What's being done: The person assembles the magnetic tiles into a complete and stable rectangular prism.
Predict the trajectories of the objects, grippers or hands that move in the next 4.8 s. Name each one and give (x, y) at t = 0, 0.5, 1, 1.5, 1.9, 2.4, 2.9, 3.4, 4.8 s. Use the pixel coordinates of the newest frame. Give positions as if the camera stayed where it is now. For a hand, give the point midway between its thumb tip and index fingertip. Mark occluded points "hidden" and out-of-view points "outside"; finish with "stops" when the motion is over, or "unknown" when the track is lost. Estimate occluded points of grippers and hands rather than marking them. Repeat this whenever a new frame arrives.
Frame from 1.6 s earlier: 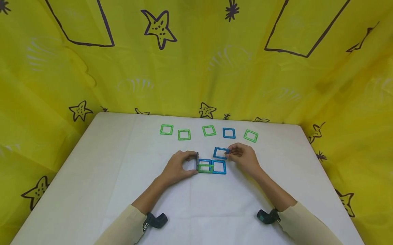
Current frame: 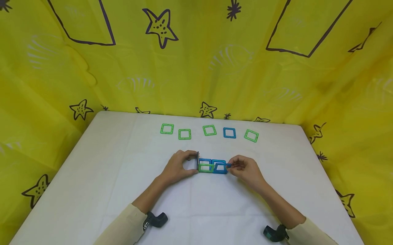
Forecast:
right hand: (232, 169) (231, 171) (231, 171) (231, 171) (230, 171) (231, 171) (234, 169) (237, 159) (258, 136)

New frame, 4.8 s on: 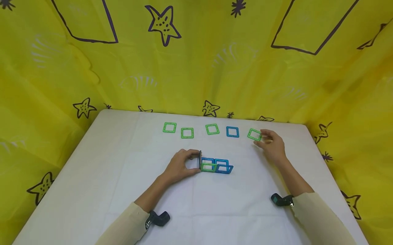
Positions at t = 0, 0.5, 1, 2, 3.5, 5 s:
magnetic tile assembly: (215, 165) (215, 165) (215, 165) (215, 165) (213, 164) (207, 169)
blue square magnetic tile: (224, 169) (224, 169) (224, 169) (224, 169) (221, 171) (203, 179)
green square magnetic tile: (255, 135) (255, 135) (255, 135) (253, 136) (245, 141) (231, 151)
right hand: (262, 136) (263, 134) (261, 134) (260, 135) (253, 142) (237, 158)

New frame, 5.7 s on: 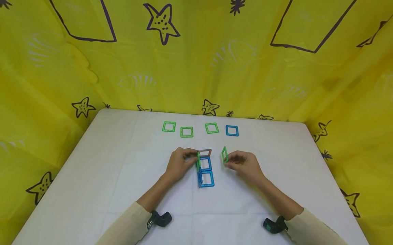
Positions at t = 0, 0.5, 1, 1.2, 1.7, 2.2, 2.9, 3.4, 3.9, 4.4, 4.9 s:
green square magnetic tile: (225, 155) (220, 159) (217, 161) (217, 161) (214, 162) stops
right hand: (229, 163) (224, 167) (222, 169) (220, 169) (218, 169) (217, 169) (216, 168) (215, 169) (215, 168) (215, 168) (218, 165)

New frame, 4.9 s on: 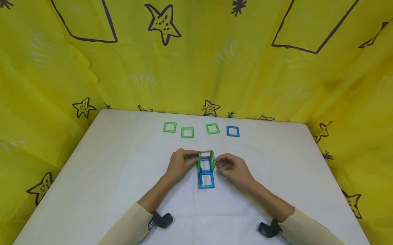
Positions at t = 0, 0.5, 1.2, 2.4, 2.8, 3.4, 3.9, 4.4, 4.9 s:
right hand: (219, 166) (227, 155) (236, 145) (242, 133) stops

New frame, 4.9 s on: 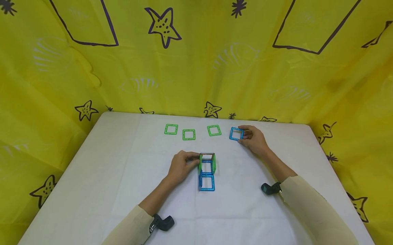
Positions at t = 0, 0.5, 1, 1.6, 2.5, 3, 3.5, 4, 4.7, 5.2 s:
blue square magnetic tile: (237, 134) (236, 134) (232, 139) (231, 143) (228, 155) (224, 161) (223, 166) (220, 171) (218, 177) (217, 177)
right hand: (243, 134) (243, 133) (241, 140) (238, 147) (233, 162) (230, 168) (228, 174) (225, 180) (223, 186) (221, 185)

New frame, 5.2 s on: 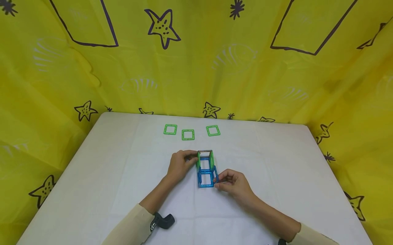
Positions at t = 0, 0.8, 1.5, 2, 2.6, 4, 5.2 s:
left hand: (201, 156) (201, 156) (201, 156) (201, 155) (201, 155) (200, 155) (179, 137)
right hand: (219, 184) (218, 185) (218, 185) (218, 184) (225, 174) (220, 159) (217, 156)

